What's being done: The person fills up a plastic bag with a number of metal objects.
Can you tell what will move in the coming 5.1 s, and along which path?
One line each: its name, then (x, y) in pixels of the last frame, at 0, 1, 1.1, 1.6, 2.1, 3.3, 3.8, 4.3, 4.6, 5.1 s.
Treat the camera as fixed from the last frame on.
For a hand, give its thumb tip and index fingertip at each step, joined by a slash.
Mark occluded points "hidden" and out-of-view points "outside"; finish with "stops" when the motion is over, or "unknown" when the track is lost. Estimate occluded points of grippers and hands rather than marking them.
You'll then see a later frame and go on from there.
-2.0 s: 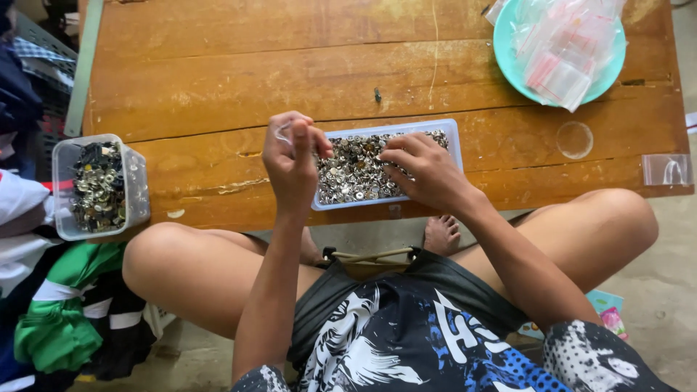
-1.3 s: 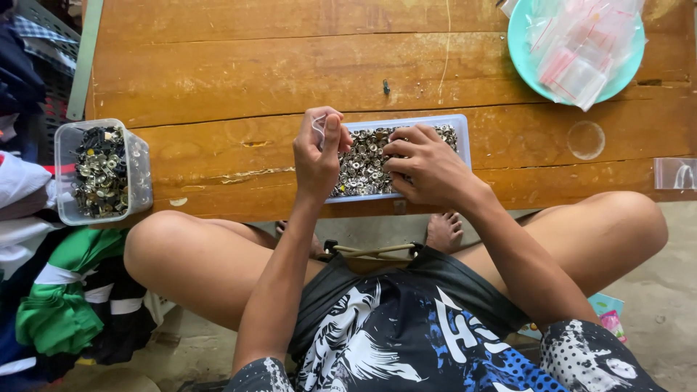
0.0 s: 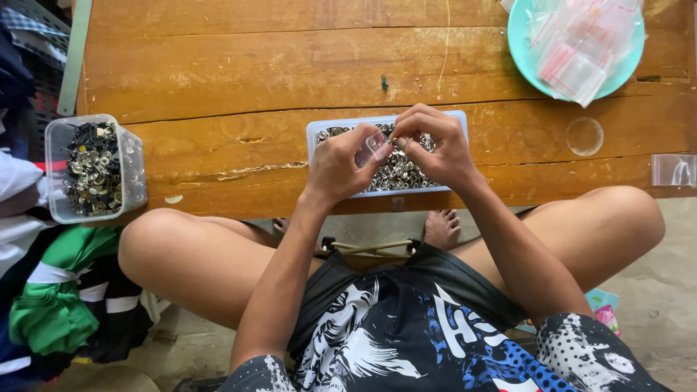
small clear zip bag: (372, 148) (361, 142) (368, 144) (379, 159) (390, 147) (390, 147) (377, 142) (372, 148) (383, 153) (388, 151)
left hand: (390, 152)/(381, 139) (385, 143)/(367, 121) (389, 148)/(376, 133) (386, 160)/(387, 149) (399, 166)/(397, 141) (407, 168)/(406, 134) (397, 148)/(375, 135) (394, 146)/(382, 136) (404, 164)/(389, 145) (398, 154)/(391, 151)
right hand: (399, 140)/(391, 140) (404, 161)/(405, 156) (409, 153)/(407, 146) (394, 155)/(389, 151) (405, 140)/(404, 138) (408, 139)/(404, 141) (417, 140)/(407, 136) (408, 160)/(405, 158) (414, 146)/(413, 137) (422, 133)/(421, 124)

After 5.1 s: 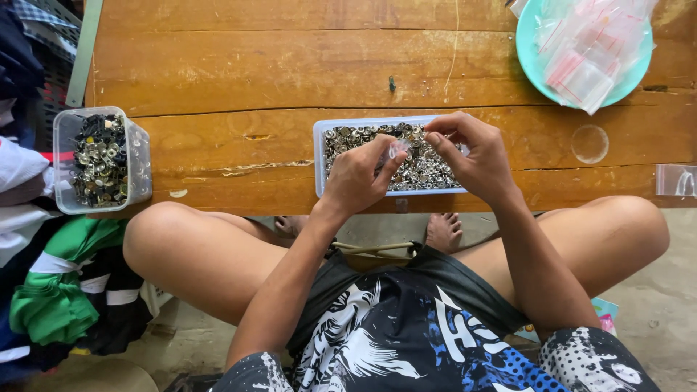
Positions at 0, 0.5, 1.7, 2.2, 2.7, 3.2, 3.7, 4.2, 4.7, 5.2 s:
small clear zip bag: (394, 152) (368, 138) (379, 142) (378, 145) (380, 142) (384, 143) (393, 154) (376, 139) (353, 125) (360, 127)
left hand: (404, 156)/(397, 153) (390, 137)/(380, 126) (398, 148)/(390, 135) (399, 149)/(391, 136) (396, 149)/(389, 137) (401, 152)/(394, 138) (408, 161)/(398, 142) (388, 138)/(388, 135) (376, 126)/(358, 106) (379, 129)/(366, 109)
right hand: (428, 136)/(428, 127) (411, 157)/(401, 144) (414, 153)/(405, 142) (418, 144)/(421, 138) (412, 154)/(404, 142) (425, 132)/(419, 127) (417, 142)/(418, 135) (418, 136)/(418, 134) (417, 145)/(410, 141) (427, 143)/(416, 134)

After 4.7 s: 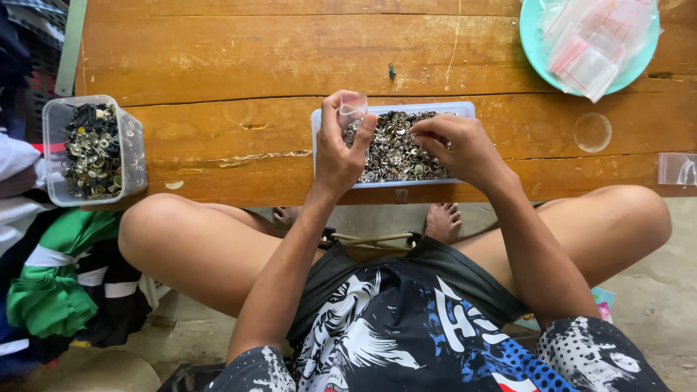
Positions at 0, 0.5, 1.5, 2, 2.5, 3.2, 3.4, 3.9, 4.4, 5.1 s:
small clear zip bag: (352, 114) (359, 117) (391, 138) (391, 133) (371, 114) (402, 141) (400, 146) (404, 142) (403, 143) (408, 138)
left hand: (375, 116)/(357, 95) (379, 119)/(365, 98) (410, 151)/(394, 128) (400, 141)/(396, 133) (393, 128)/(376, 98) (411, 160)/(414, 113) (415, 165)/(411, 137) (416, 163)/(410, 150) (418, 169)/(413, 144) (418, 162)/(413, 138)
right hand: (417, 136)/(410, 131) (427, 133)/(416, 124) (429, 130)/(435, 119) (427, 129)/(421, 118) (428, 141)/(423, 139) (415, 142)/(412, 131) (415, 139)/(412, 143) (419, 135)/(416, 138) (420, 130)/(417, 132) (426, 123)/(424, 127)

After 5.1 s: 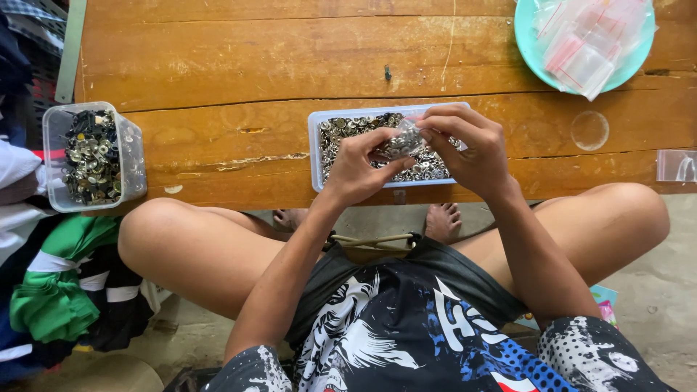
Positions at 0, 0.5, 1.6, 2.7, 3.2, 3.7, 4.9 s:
small clear zip bag: (404, 139) (409, 137) (366, 131) (366, 131) (359, 127) stops
left hand: (415, 163)/(410, 139) (413, 158)/(408, 150) (388, 134)/(380, 113) (385, 131)/(380, 116) (376, 127)/(372, 113) stops
right hand: (422, 124)/(419, 128) (421, 130)/(417, 130) (399, 159)/(393, 153) (414, 141)/(405, 131) (386, 149)/(381, 141) (394, 148)/(391, 146) (394, 146)/(392, 142)

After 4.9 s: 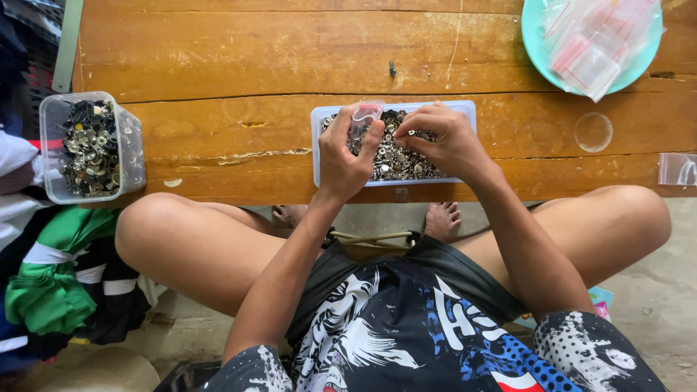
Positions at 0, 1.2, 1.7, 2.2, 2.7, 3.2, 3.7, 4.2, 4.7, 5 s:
small clear zip bag: (365, 123) (377, 129) stops
left hand: (381, 122)/(377, 108) (391, 129)/(393, 121) stops
right hand: (397, 141)/(396, 137) (433, 131)/(427, 125) (435, 150)/(434, 144) (420, 142)/(420, 134) (418, 146)/(412, 135) (414, 148)/(425, 142) (418, 150)/(427, 143) (413, 148)/(424, 144) (425, 124)/(438, 133) (423, 134)/(420, 118)

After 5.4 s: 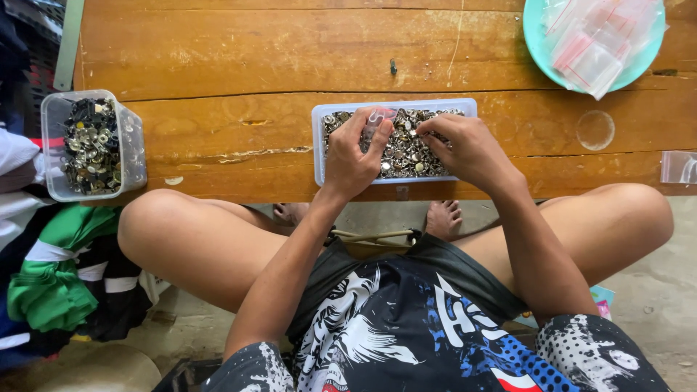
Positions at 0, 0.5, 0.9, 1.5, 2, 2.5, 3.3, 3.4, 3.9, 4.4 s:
small clear zip bag: (378, 124) (379, 124) (379, 125) (380, 125) (381, 124) (394, 134) (373, 122) (372, 124) (382, 123) (393, 119)
small silver snap button: hidden hidden (430, 134) (428, 129) (426, 120) (423, 121) hidden hidden hidden hidden
left hand: (390, 123)/(392, 114) (391, 123)/(394, 114) (391, 122)/(394, 113) (393, 124)/(396, 115) (394, 126)/(396, 116) (409, 140)/(407, 124) (382, 120)/(390, 113) (381, 120)/(388, 113) (375, 143)/(388, 105) (399, 139)/(387, 97)
right hand: (425, 139)/(418, 133) (431, 143)/(429, 134) (440, 136)/(421, 127) (433, 129)/(420, 121) (431, 125)/(428, 116) (427, 119)/(425, 113) (441, 117)/(426, 115) (439, 121)/(426, 119) (417, 148)/(412, 145) (425, 139)/(415, 133)

